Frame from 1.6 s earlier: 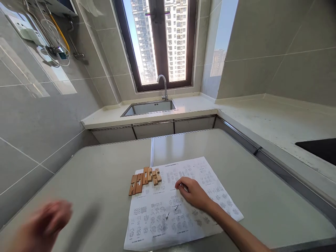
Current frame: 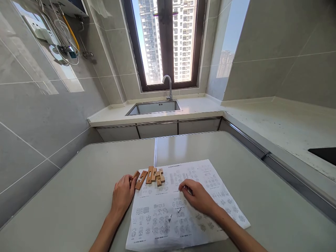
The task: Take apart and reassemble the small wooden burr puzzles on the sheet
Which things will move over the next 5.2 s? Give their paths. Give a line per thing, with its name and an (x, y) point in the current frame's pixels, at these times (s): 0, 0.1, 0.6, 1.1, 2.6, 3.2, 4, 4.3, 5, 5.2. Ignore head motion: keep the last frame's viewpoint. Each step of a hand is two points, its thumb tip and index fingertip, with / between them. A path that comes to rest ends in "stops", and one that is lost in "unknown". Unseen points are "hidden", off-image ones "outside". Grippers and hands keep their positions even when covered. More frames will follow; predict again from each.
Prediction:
dark notched wooden slat: (135, 177) (135, 175) (146, 178) (135, 175) (161, 190) (161, 192) (162, 190) (162, 191) (163, 192) (163, 194)
brown slotted wooden slat: (150, 175) (150, 175) (150, 175) (149, 176) (169, 189) (168, 192) (169, 189) (169, 191) (168, 192) (168, 194)
left hand: (136, 177)/(134, 182) (134, 176)/(133, 179) (142, 179)/(148, 180) (131, 175)/(138, 175) (159, 184)/(157, 192) (162, 187)/(160, 197) (159, 185)/(158, 193) (160, 186)/(158, 195) (160, 187)/(159, 195) (160, 188)/(161, 196)
right hand: (186, 189)/(181, 192) (186, 189)/(181, 192) (181, 188)/(174, 189) (149, 185)/(149, 170) (173, 205)/(169, 176) (173, 210)/(167, 179) (174, 205)/(170, 176) (175, 208)/(169, 178) (174, 209)/(169, 179) (174, 211)/(167, 180)

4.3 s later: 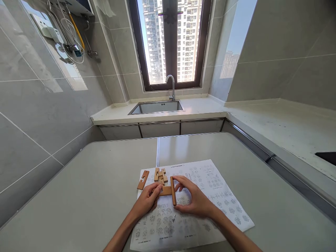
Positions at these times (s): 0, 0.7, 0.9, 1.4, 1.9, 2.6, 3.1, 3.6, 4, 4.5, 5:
dark notched wooden slat: (165, 190) (166, 191) (166, 194) (172, 195) (170, 192) (167, 190) (167, 191) (165, 195) (162, 204) (161, 209) (161, 209)
dark notched wooden slat: (143, 180) (143, 180) (143, 180) (143, 180) (143, 180) (145, 176) (141, 171) (156, 179) (159, 196) (162, 209) (165, 208)
brown slotted wooden slat: (173, 190) (172, 192) (172, 194) (170, 197) (168, 194) (172, 190) (171, 192) (169, 194) (168, 204) (165, 206) (164, 204)
left hand: (163, 185)/(161, 194) (163, 186)/(162, 195) (163, 187)/(164, 196) (166, 187)/(168, 197) (166, 187)/(166, 196) (146, 178)/(141, 176) (141, 176)/(140, 178) (151, 178)/(151, 180) (153, 181)/(155, 187) (163, 189)/(166, 194) (166, 190)/(167, 194)
right hand: (178, 207)/(172, 177) (177, 209)/(172, 178) (177, 211)/(170, 180) (176, 212)/(168, 181) (174, 206)/(171, 180) (175, 189)/(175, 191) (174, 191)/(173, 192) (173, 193)/(172, 194) (171, 202)/(169, 202) (170, 206)/(167, 205) (171, 207)/(168, 206)

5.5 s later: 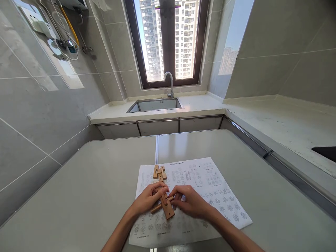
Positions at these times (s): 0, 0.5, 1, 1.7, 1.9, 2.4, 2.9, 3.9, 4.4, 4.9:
dark notched wooden slat: (161, 205) (161, 203) (161, 201) (167, 184) (167, 184) (162, 184) (163, 183) (206, 159) (210, 159) (210, 159)
dark notched wooden slat: (166, 205) (164, 204) (163, 200) (171, 183) (171, 183) (165, 185) (163, 182) (207, 159) (211, 160) (211, 160)
brown slotted wooden slat: (165, 201) (162, 199) (162, 196) (172, 178) (172, 178) (167, 179) (166, 178) (206, 160) (211, 161) (211, 161)
pale notched wooden block: (155, 172) (155, 172) (155, 172) (155, 172) (155, 172) (155, 172) (155, 172) (155, 172) (156, 172) (160, 178)
pale notched wooden block: (160, 176) (160, 176) (160, 176) (160, 176) (160, 176) (160, 176) (160, 176) (160, 176) (160, 176) (165, 182)
left hand: (168, 188)/(169, 194) (166, 186)/(165, 194) (159, 180)/(166, 184) (170, 190)/(172, 197) (171, 190)/(172, 192) (170, 192)/(167, 176) (166, 190)/(162, 171) (159, 171)/(158, 167) (162, 184)/(158, 164) (167, 193)/(163, 170)
right hand: (172, 203)/(170, 202) (170, 202)/(171, 200) (170, 200)/(171, 199) (173, 188)/(176, 187) (173, 187)/(176, 187) (171, 189)/(174, 188) (169, 191)/(172, 191) (203, 162)/(203, 162) (198, 162)/(199, 165) (178, 182)/(176, 179)

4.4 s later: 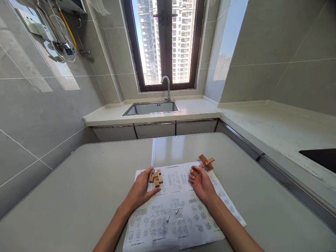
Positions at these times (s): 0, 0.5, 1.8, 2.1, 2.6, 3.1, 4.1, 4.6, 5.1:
pale notched wooden block: (152, 176) (156, 183) (155, 179) (154, 178) (153, 178) (154, 180) (161, 186) (163, 190) (163, 188)
pale notched wooden block: (160, 176) (163, 176) (163, 177) (169, 181) (171, 181) (171, 180) (166, 189) (164, 191) (165, 188)
pale notched wooden block: (156, 180) (161, 186) (164, 193) (164, 193) (164, 193) (164, 193) (167, 195) (168, 194) (167, 192)
left hand: (159, 188)/(155, 168) (163, 198)/(160, 174) (156, 180)/(157, 175) (154, 177)/(155, 173) (155, 179)/(155, 174) (156, 191)/(163, 183) (160, 184)/(165, 186) (161, 184)/(165, 189) (160, 180)/(171, 186)
right hand: (194, 166)/(195, 169) (174, 186)/(173, 183) (173, 192)/(161, 185) (173, 190)/(168, 188) (177, 184)/(172, 181) (176, 183)/(172, 179) (172, 190)/(170, 186) stops

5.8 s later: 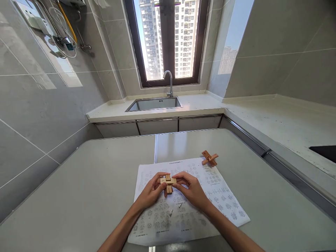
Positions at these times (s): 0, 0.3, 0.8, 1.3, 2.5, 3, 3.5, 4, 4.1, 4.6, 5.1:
pale notched wooden block: (166, 188) (166, 188) (168, 188) (167, 188) (166, 188) (167, 189) (160, 182) (159, 180) (157, 178) (157, 176) (165, 183)
pale notched wooden block: (168, 181) (168, 181) (169, 182) (169, 181) (169, 183) (170, 183) (163, 174) (162, 173) (159, 171) (158, 170) (166, 177)
pale notched wooden block: (169, 188) (169, 188) (171, 189) (169, 188) (168, 189) (169, 191) (163, 183) (166, 188) (166, 188) (163, 195) (174, 181)
left hand: (167, 182)/(171, 176) (168, 182)/(171, 176) (168, 183)/(171, 178) (166, 180)/(170, 178) (165, 177)/(169, 181) (167, 178)/(169, 182) (161, 173)/(162, 170) (159, 169)/(161, 170) (157, 169)/(160, 169) (159, 172)/(160, 168) (168, 187)/(166, 172)
right hand: (173, 183)/(173, 179) (174, 184)/(173, 180) (174, 184)/(172, 181) (173, 185)/(172, 181) (173, 186)/(170, 183) (174, 185)/(171, 182) (173, 184)/(172, 175) (172, 193)/(169, 176) (170, 197)/(167, 176) (170, 196)/(168, 193) (175, 182)/(177, 181)

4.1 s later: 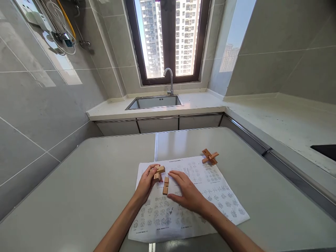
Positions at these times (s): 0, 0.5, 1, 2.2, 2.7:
pale notched wooden block: (157, 176) (158, 174) (165, 181) (167, 183) (169, 183)
pale notched wooden block: (160, 169) (158, 168) (166, 175) (169, 179) (171, 180)
pale notched wooden block: (166, 185) (163, 192) (175, 179) (172, 181) (174, 182)
left hand: (158, 167)/(161, 167) (160, 170)/(160, 166) (168, 185)/(166, 170) (168, 187)/(169, 175) (170, 187)/(170, 175)
right hand: (171, 195)/(167, 174) (170, 193)/(168, 190) (175, 180)/(177, 179) (173, 184)/(174, 183) (171, 186)/(172, 180)

